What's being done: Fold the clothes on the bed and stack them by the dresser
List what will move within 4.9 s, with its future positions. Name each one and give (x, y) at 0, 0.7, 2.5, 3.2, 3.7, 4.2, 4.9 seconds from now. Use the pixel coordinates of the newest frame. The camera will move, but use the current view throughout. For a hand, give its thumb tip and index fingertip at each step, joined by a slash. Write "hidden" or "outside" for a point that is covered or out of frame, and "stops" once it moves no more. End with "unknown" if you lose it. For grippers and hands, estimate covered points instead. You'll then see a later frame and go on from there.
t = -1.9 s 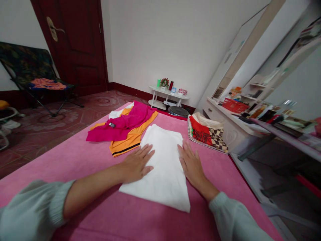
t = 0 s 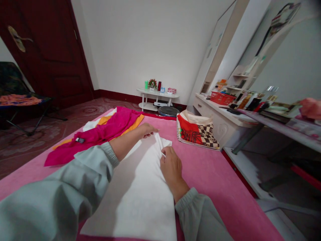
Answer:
white T-shirt with blue lettering: (143, 184) (149, 183) (124, 185) (103, 122) (138, 173) (147, 171) (147, 177)
left hand: (162, 130)/(156, 133) (158, 150)/(164, 145) (104, 214)/(99, 201) (76, 190)/(75, 191) (142, 218)/(151, 211) (138, 176)/(139, 157) (137, 177)/(139, 159)
right hand: (166, 156)/(162, 152) (168, 155)/(162, 150) (127, 145)/(129, 142) (168, 111)/(169, 106) (169, 155)/(168, 143) (151, 132)/(153, 128) (130, 148)/(130, 130)

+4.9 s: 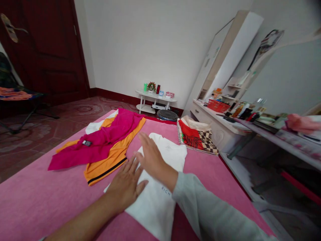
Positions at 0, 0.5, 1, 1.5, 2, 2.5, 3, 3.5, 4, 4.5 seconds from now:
white T-shirt with blue lettering: (156, 184) (156, 184) (164, 184) (197, 188) (235, 132) (198, 128) (197, 132) (202, 130) (201, 136) (201, 136)
left hand: (145, 182)/(146, 164) (145, 180)/(141, 160) (149, 173)/(147, 166) (221, 239)/(210, 222) (165, 161)/(167, 158) (165, 161)/(167, 158) (165, 161)/(168, 158) (165, 160)/(167, 158) (165, 160)/(168, 158) (158, 158)/(164, 152)
right hand: (140, 154)/(140, 136) (189, 168)/(186, 164) (177, 179)/(175, 177) (196, 179)/(196, 160) (231, 130)/(233, 114) (194, 132)/(199, 130) (202, 134)/(206, 131) (190, 134)/(190, 129) (189, 136)/(191, 133) (162, 156)/(163, 149)

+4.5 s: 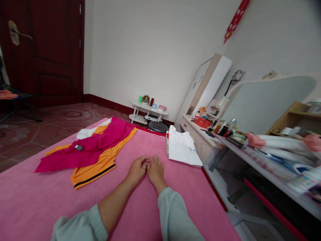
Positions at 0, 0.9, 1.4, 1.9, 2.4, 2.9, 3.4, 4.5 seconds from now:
magenta shirt: (90, 145) (100, 139) (163, 176) (147, 148) (142, 154) (162, 157) (151, 164) (145, 162)
orange shirt with black stripes: (98, 164) (98, 164) (98, 164) (98, 164) (98, 164) (98, 164) (101, 143) (101, 131)
left hand: (145, 164)/(151, 160) (95, 144)/(94, 140) (175, 162)/(178, 159) (112, 138)/(123, 138) (139, 152)/(136, 149) (144, 164)/(148, 161) (100, 148)/(94, 138) (102, 145)/(100, 139)
right hand: (149, 164)/(151, 157) (150, 165)/(148, 163) unknown

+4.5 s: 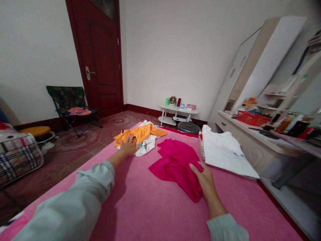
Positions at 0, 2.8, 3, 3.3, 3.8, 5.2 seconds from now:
magenta shirt: (178, 164) (186, 197) (186, 200) (192, 207) (177, 173) (175, 194)
orange shirt with black stripes: (138, 133) (130, 135) stops
left hand: (140, 145)/(138, 140) (159, 164)/(156, 155) (162, 177)/(165, 161) (125, 183)/(139, 174) (153, 137)/(153, 128) unknown

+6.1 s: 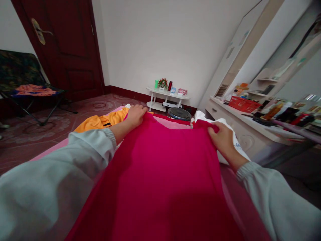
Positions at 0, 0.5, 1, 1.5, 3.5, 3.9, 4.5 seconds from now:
magenta shirt: (166, 174) (160, 178) (160, 178) (156, 182) (172, 199) (172, 191) (175, 187)
left hand: (142, 119)/(145, 114) (158, 138)/(156, 131) (155, 145)/(153, 136) (128, 130)/(121, 128) unknown
right hand: (208, 131)/(206, 129) (177, 142)/(176, 134) (169, 148)/(172, 139) (169, 150)/(172, 142) (175, 133)/(176, 128) (180, 139)/(180, 136) (182, 142)/(184, 133)

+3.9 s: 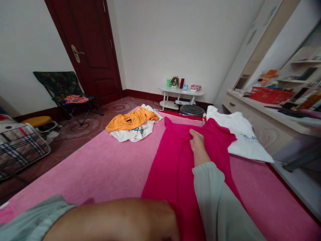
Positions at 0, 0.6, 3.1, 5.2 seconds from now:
magenta shirt: (183, 174) (186, 172) hidden (176, 180)

